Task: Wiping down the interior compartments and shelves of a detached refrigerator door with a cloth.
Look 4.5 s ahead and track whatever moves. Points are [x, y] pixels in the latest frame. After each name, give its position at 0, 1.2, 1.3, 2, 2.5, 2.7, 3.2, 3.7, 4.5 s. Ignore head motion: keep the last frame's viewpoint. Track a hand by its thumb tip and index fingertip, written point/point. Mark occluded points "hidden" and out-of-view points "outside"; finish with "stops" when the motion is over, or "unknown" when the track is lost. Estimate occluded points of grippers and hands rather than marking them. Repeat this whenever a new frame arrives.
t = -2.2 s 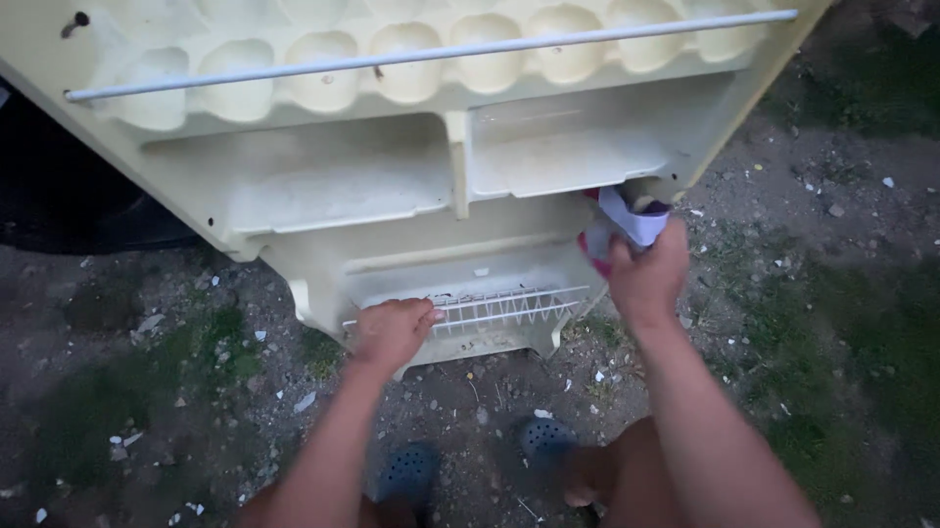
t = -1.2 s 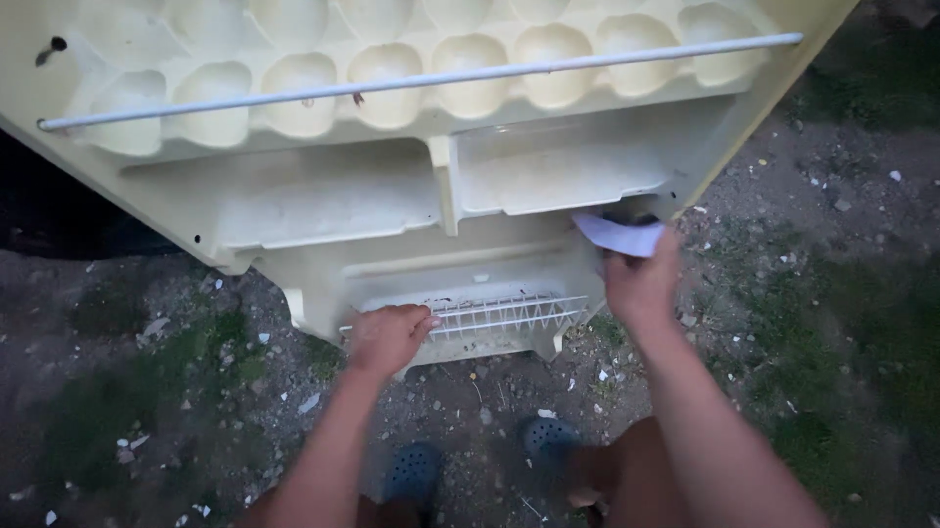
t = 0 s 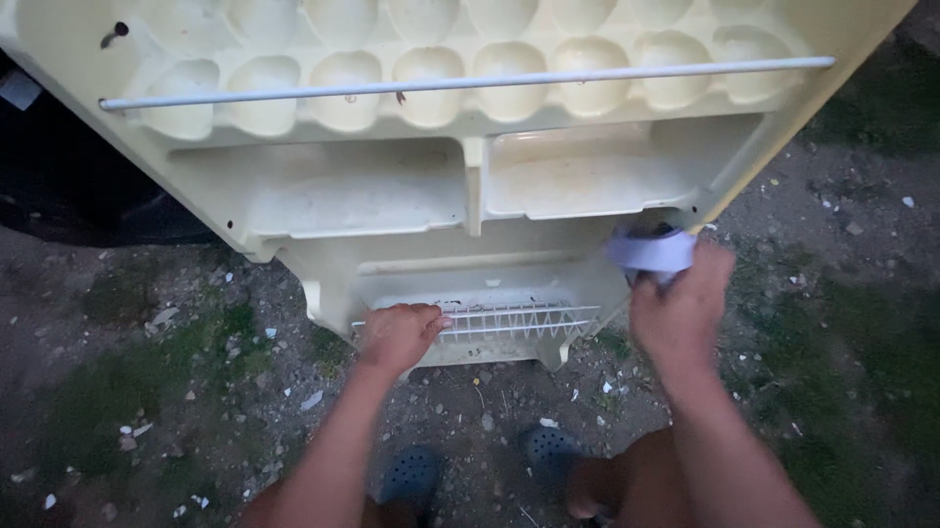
pink and white cloth: [649, 252] [615, 256] [610, 262] [650, 253] [613, 245] [575, 217] [595, 220] [551, 207] [560, 177]
right hand: [644, 274]/[664, 254] [627, 259]/[650, 235] [619, 272]/[643, 254] [642, 256]/[671, 224] [590, 239]/[613, 196] [575, 243]/[556, 174] [585, 240]/[584, 171] [566, 193]/[559, 148] [502, 221]/[518, 159]

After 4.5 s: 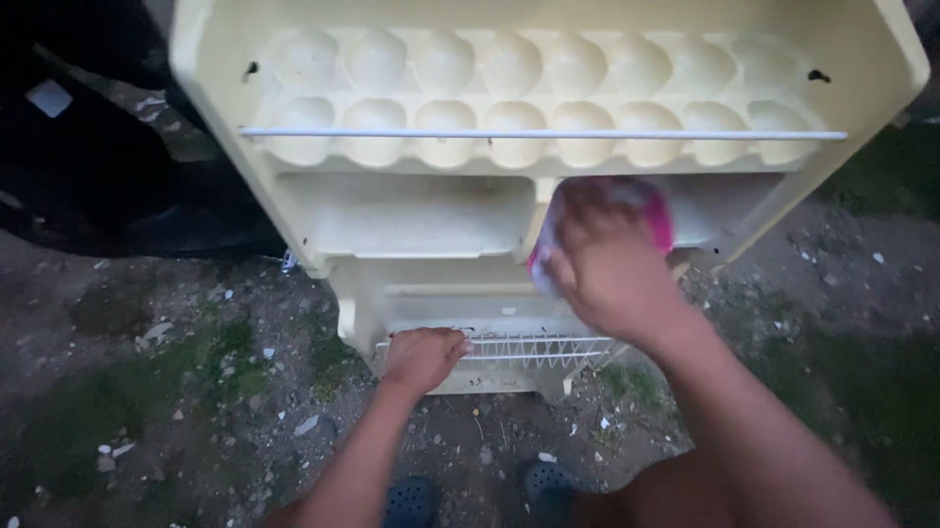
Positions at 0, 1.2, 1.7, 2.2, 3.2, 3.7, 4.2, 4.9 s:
pink and white cloth: [602, 223] [389, 227] [486, 278] [614, 214] [629, 228] [616, 220] [587, 250] [625, 238]
right hand: [547, 257]/[562, 203] [374, 278]/[356, 219] [513, 319]/[496, 302] [540, 264]/[551, 210] [572, 234]/[593, 199] [600, 222]/[625, 178] [572, 257]/[566, 208] [663, 278]/[653, 231]

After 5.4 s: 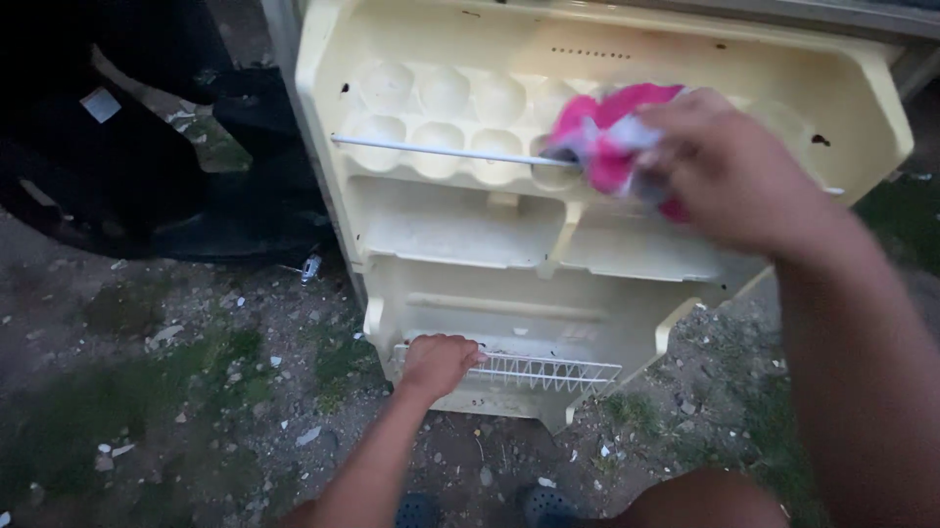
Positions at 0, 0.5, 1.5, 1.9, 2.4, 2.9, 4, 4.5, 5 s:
pink and white cloth: [617, 139] [513, 104] [351, 66] [378, 112] [400, 72] [414, 213] [435, 231] [474, 287] [615, 243]
left hand: [481, 357]/[469, 359] [482, 359]/[469, 357] [480, 352]/[470, 354] [478, 353]/[467, 354] [481, 350]/[471, 351] [480, 351]/[468, 353] [479, 350]/[471, 340] [478, 353]/[468, 348] [480, 355]/[467, 354]
right hand: [641, 160]/[627, 131] [520, 130]/[531, 95] [383, 51]/[380, 43] [386, 112]/[376, 90] [427, 46]/[408, 53] [407, 243]/[394, 220] [413, 283]/[407, 242] [508, 310]/[487, 292] [581, 275]/[588, 230]

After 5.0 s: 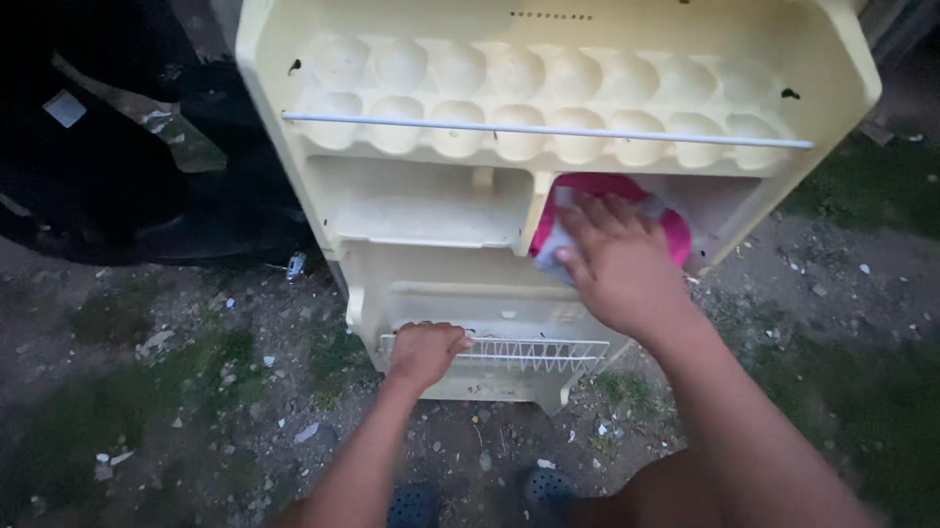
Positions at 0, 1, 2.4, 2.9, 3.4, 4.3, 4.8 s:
pink and white cloth: [595, 220] [602, 215] [618, 311] [661, 279] [629, 313] [615, 339] [523, 335]
left hand: [471, 343]/[457, 344] [444, 328]/[441, 315] [479, 255]/[466, 210] [476, 253]/[469, 210] [469, 250]/[470, 210] stops
right hand: [563, 255]/[567, 208] [602, 263]/[580, 206] [602, 342]/[599, 315] [674, 282]/[680, 264] [640, 308]/[624, 296] [587, 358]/[613, 333] [539, 349]/[530, 321]

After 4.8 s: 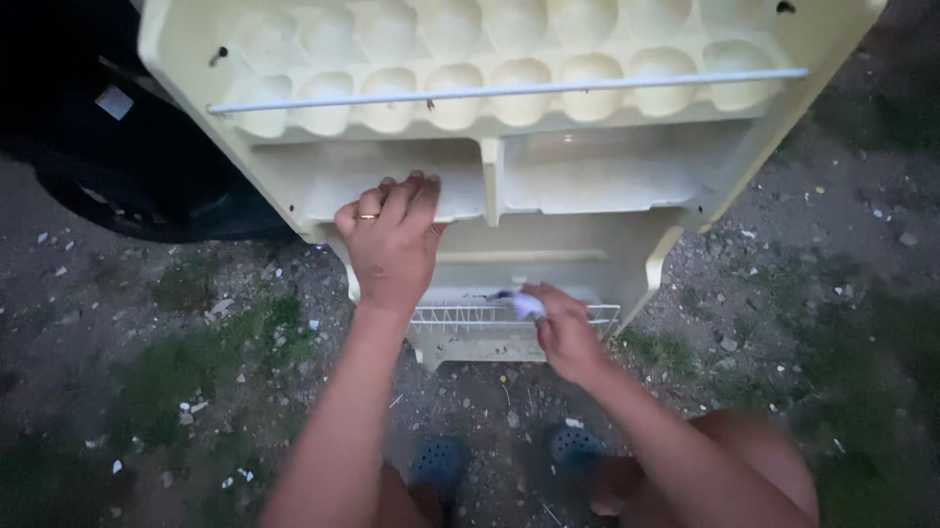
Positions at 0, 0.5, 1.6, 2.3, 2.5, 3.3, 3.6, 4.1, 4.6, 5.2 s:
pink and white cloth: [524, 304] [562, 169] [512, 239] [385, 187] [371, 189] [401, 183] [377, 185] [361, 243] [339, 248] [415, 271]
left hand: [443, 221]/[433, 181] [445, 224]/[433, 179] [467, 261]/[471, 238] [442, 198]/[432, 179] [416, 194]/[396, 155] [464, 201]/[451, 179] [438, 212]/[417, 178] [378, 274]/[403, 245] [364, 266]/[375, 226] [429, 280]/[421, 274]
right hand: [541, 317]/[530, 288] [581, 214]/[573, 168] [607, 151]/[592, 138] [615, 159]/[595, 153] [608, 166]/[592, 157] [595, 181]/[588, 132] [596, 178]/[591, 142] [597, 181]/[592, 135] [599, 187]/[589, 144] [601, 185]/[588, 148]

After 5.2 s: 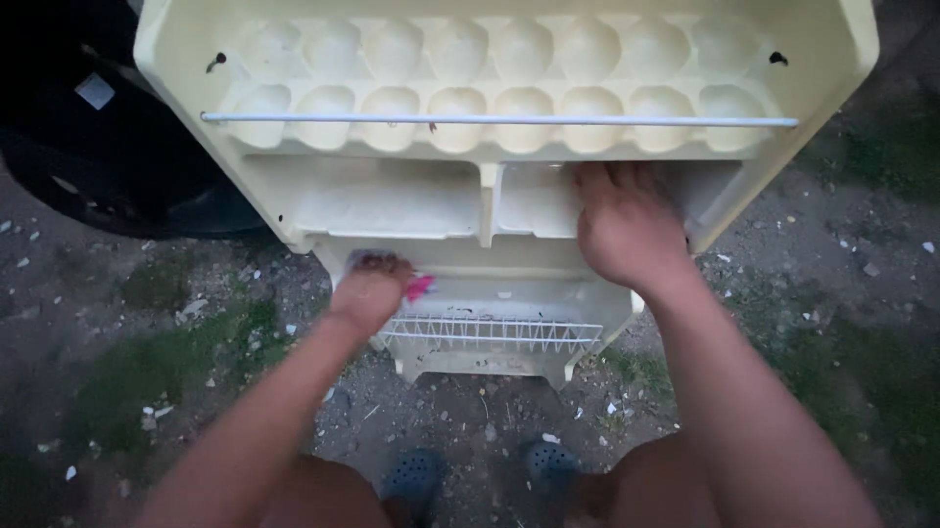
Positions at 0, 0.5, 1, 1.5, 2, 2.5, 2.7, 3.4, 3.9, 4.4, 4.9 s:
pink and white cloth: [399, 280] [443, 295] [480, 319] [593, 314] [600, 304] [608, 308] [528, 287] [452, 272] [411, 269] [402, 266] [447, 279]
left hand: [414, 290]/[406, 284] [448, 298]/[432, 294] [536, 315]/[530, 308] [604, 292]/[604, 296] [639, 300]/[626, 269] [599, 280]/[608, 262] [499, 271]/[512, 266] [423, 277]/[430, 265] [397, 251]/[409, 241] [383, 267]/[394, 255] [400, 265]/[408, 253]

